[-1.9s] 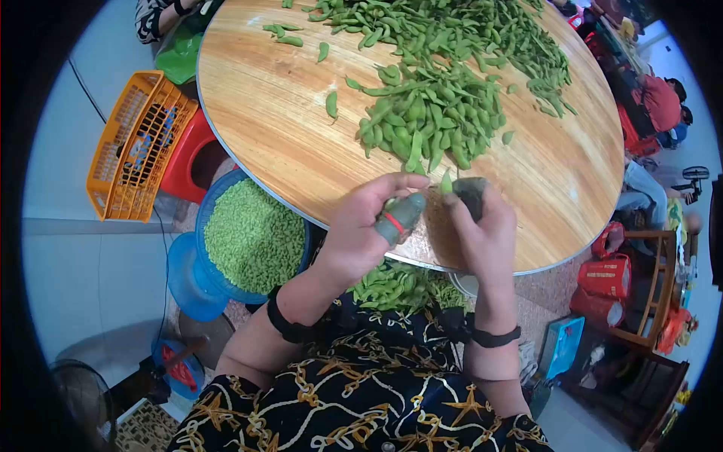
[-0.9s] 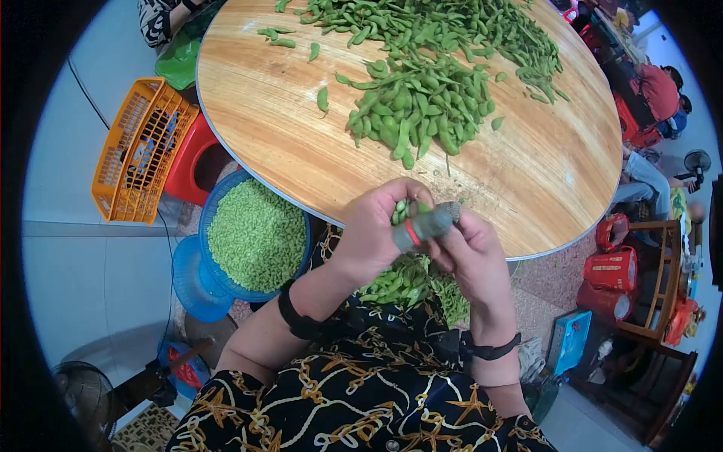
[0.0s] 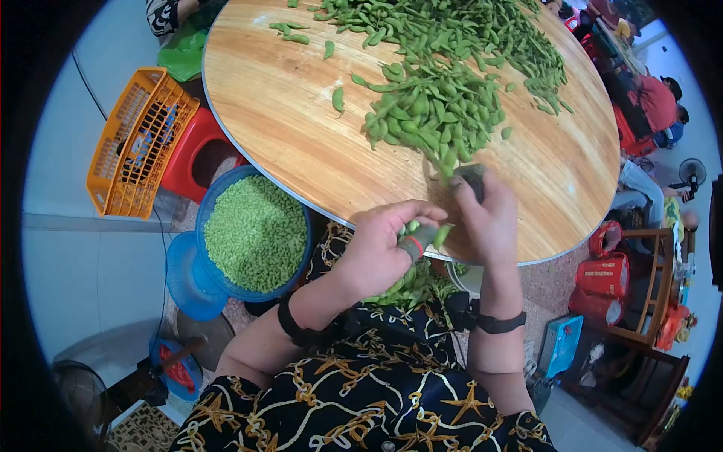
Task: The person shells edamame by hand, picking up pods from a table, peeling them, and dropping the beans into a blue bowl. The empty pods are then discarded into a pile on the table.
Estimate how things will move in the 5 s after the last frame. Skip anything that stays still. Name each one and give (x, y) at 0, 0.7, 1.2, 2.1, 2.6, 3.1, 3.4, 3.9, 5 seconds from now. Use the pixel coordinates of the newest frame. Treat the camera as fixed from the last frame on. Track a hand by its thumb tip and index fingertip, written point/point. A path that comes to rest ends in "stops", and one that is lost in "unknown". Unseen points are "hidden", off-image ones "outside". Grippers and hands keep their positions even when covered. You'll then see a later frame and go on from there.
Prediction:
small dark-handled knife: (473, 185) (480, 250) (484, 230) (486, 202) (479, 240) (469, 197) (454, 181) (446, 163) (486, 242)
green edamame pod: (448, 165) (450, 198) (450, 198) (452, 200) (460, 243) hidden hidden hidden hidden
green edamame pod: hidden hidden hidden hidden hidden hidden hidden (438, 159) (467, 199)
handful of shelled beans: (409, 228) (423, 202) (431, 204) (431, 202) (432, 211) (335, 195) hidden hidden hidden
left hand: (429, 235)/(439, 216) (458, 204)/(454, 194) (464, 217)/(458, 196) (464, 213)/(457, 149) (461, 234)/(464, 220) (358, 208)/(356, 187) (257, 225)/(253, 208) (372, 191)/(373, 176) (452, 206)/(449, 197)
right hand: (457, 180)/(462, 182) (480, 225)/(463, 241) (473, 217)/(461, 223) (470, 191)/(463, 188) (483, 211)/(470, 210) (436, 221)/(444, 206) (446, 184)/(456, 183) (449, 170)/(456, 166) (488, 218)/(472, 232)

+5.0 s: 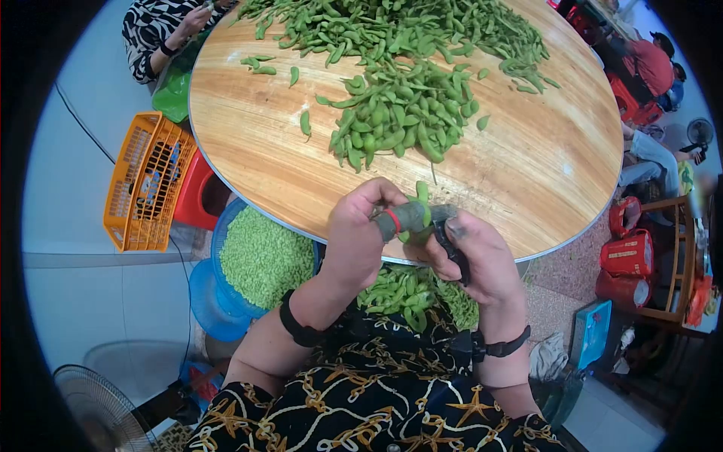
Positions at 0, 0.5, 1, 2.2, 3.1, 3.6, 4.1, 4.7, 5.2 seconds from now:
small dark-handled knife: (451, 246) (452, 255) (439, 205) (485, 209) (476, 233) (449, 256) (447, 270) (457, 245) (460, 226)
green edamame pod: (391, 168) (391, 168) (391, 168) (465, 281) hidden hidden hidden hidden hidden
green edamame pod: (424, 203) (428, 227) hidden hidden hidden hidden hidden hidden hidden
green edamame pod: hidden hidden (419, 210) (452, 192) (444, 215) (418, 205) (424, 228) (429, 222) (429, 220)
left hand: (409, 213)/(405, 204) (427, 222)/(431, 213) (366, 193)/(373, 166) (445, 283)/(452, 270) (439, 248)/(441, 212) (417, 215)/(410, 209) (422, 232)/(423, 233) (426, 240)/(429, 216) (421, 221)/(421, 208)
right hand: (451, 220)/(434, 237) (438, 223)/(426, 232) (438, 211)/(432, 199) (468, 204)/(471, 200) (451, 234)/(453, 231) (450, 230)/(432, 250) (441, 244)/(432, 259) (446, 241)/(439, 251) (435, 221)/(439, 221)

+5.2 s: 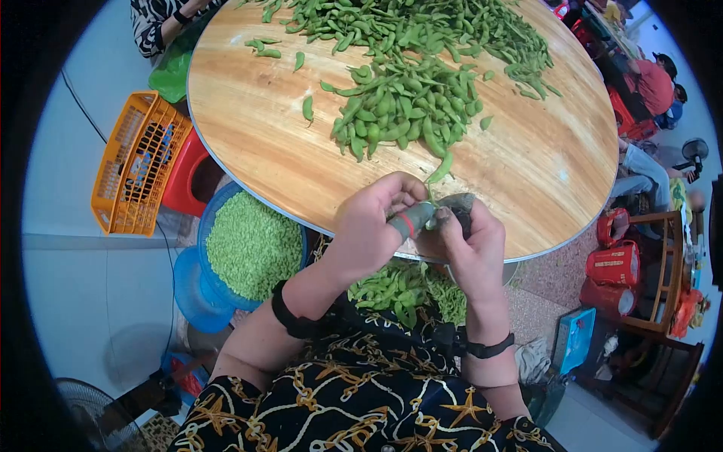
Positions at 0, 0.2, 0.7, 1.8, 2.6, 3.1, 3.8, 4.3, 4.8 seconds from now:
small dark-handled knife: (462, 220) (449, 225) (485, 219) (458, 254) (460, 220) (467, 192) (446, 251) (455, 216) (446, 229)
green edamame pod: (442, 168) (442, 168) (442, 168) (434, 202) (436, 199) (437, 199) (449, 224) hidden hidden
curved green edamame pod: hidden hidden hidden (418, 149) (418, 149) (418, 149) (418, 149) (418, 149) (413, 190)
left hand: (424, 213)/(425, 200) (413, 208)/(420, 200) (389, 195)/(402, 187) (433, 199)/(433, 196) (430, 209)/(430, 180) (425, 206)/(437, 179) (424, 225)/(428, 206) (378, 182)/(388, 180) (401, 195)/(417, 178)
right hand: (438, 215)/(441, 215) (433, 217)/(439, 213) (460, 237)/(452, 215) (455, 225)/(440, 241) (447, 209)/(442, 214) (454, 187)/(446, 181) (449, 197)/(443, 181) (429, 241)/(431, 230) (434, 206)/(421, 212)

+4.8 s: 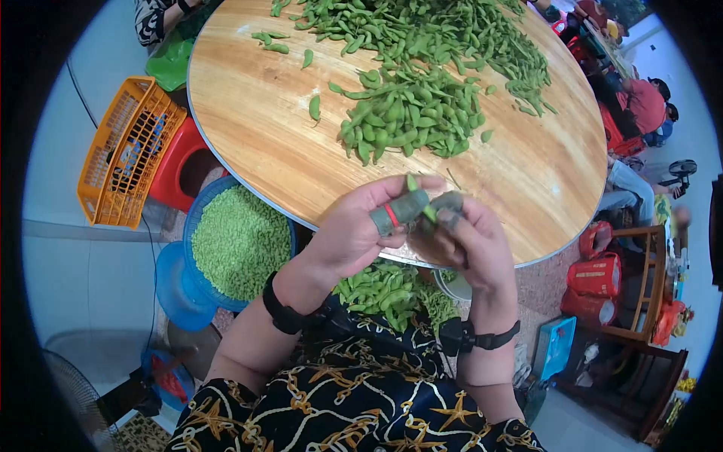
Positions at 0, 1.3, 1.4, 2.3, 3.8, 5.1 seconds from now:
small dark-handled knife: (452, 237) (447, 241) (457, 217) (444, 242) hidden (453, 244)
curved green edamame pod: (420, 198) (424, 204) (428, 204) (431, 229) hidden hidden
short plump edamame pod: (314, 107) (314, 107) (314, 107) (314, 107) (312, 111) (357, 164)
left hand: (413, 203)/(428, 187) (427, 214)/(430, 184) (431, 224)/(436, 192) (430, 243)/(442, 208) (218, 211)/(219, 197) (415, 205)/(410, 200)
right hand: (443, 214)/(428, 219) (448, 215)/(434, 223) (453, 205)/(444, 211) (439, 208)/(430, 208) (322, 108)/(318, 102) (447, 219)/(436, 243)

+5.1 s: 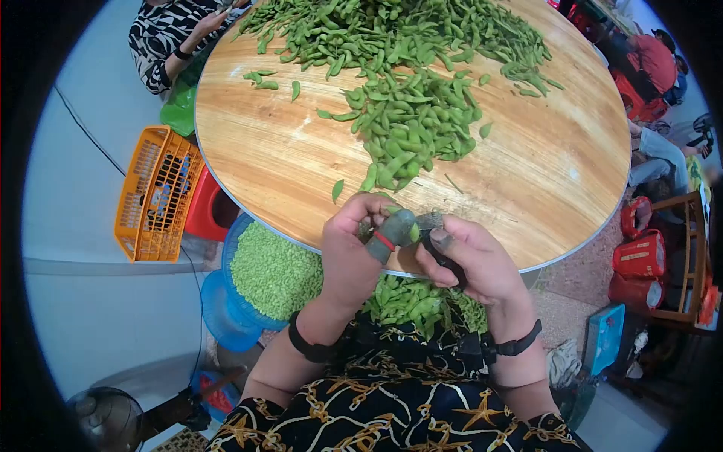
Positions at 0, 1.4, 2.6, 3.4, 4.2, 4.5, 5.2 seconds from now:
small dark-handled knife: (442, 257) hidden (442, 280) (419, 270) (442, 205) (443, 214) (442, 258)
short plump edamame pod: (338, 190) (327, 194) (413, 256) (397, 256) hidden hidden hidden
green edamame pod: (404, 224) (399, 317) hidden hidden hidden hidden hidden
green edamame pod: hidden hidden (369, 187) (369, 187) (369, 187) (383, 185) (421, 233)
left hand: (402, 221)/(398, 216) (392, 301)/(400, 292) (411, 249)/(403, 246) (398, 269)/(390, 246) (370, 224)/(372, 196) (382, 210)/(390, 189) (401, 226)/(401, 219)
right hand: (432, 231)/(423, 257) (349, 197)/(350, 189) (440, 255)/(427, 281) (415, 253)/(409, 260) (427, 209)/(441, 204) (429, 213)/(441, 212) (432, 238)/(423, 256)

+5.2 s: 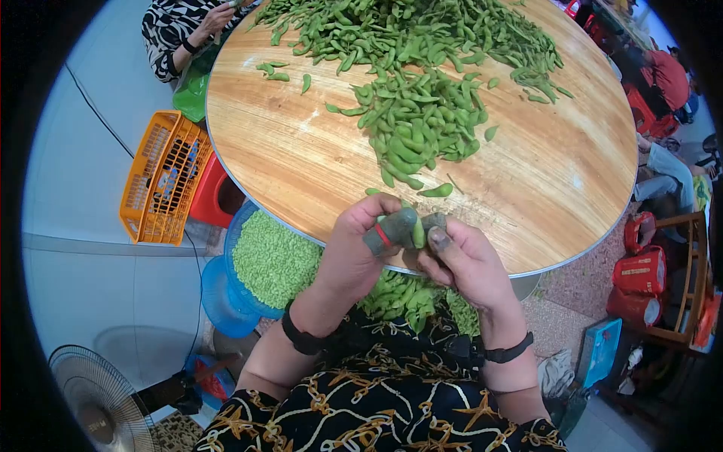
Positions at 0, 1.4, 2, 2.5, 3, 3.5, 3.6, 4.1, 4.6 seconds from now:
small dark-handled knife: (436, 255) (446, 217) (423, 267) (412, 259) (400, 251) (424, 276) (426, 276) (451, 202) (422, 246)
green edamame pod: (417, 229) (400, 211) (397, 256) hidden hidden hidden hidden hidden hidden
small green edamame pod: (374, 192) (374, 192) (374, 192) (358, 192) (362, 219) (388, 258) (388, 256) hidden hidden
left hand: (398, 221)/(399, 215) (403, 221)/(406, 187) (392, 256)/(398, 235) (325, 201)/(331, 185) (366, 237)/(367, 216) (390, 248)/(379, 243) (387, 261)/(380, 247) (365, 192)/(376, 175) (367, 212)/(384, 201)
right hand: (428, 235)/(418, 252) (427, 212)/(426, 204) (411, 222)/(403, 229) (378, 198)/(391, 201) (391, 231)/(387, 249) (412, 247)/(399, 261) (412, 246)/(401, 256) (428, 198)/(428, 198) (419, 246)/(433, 236)

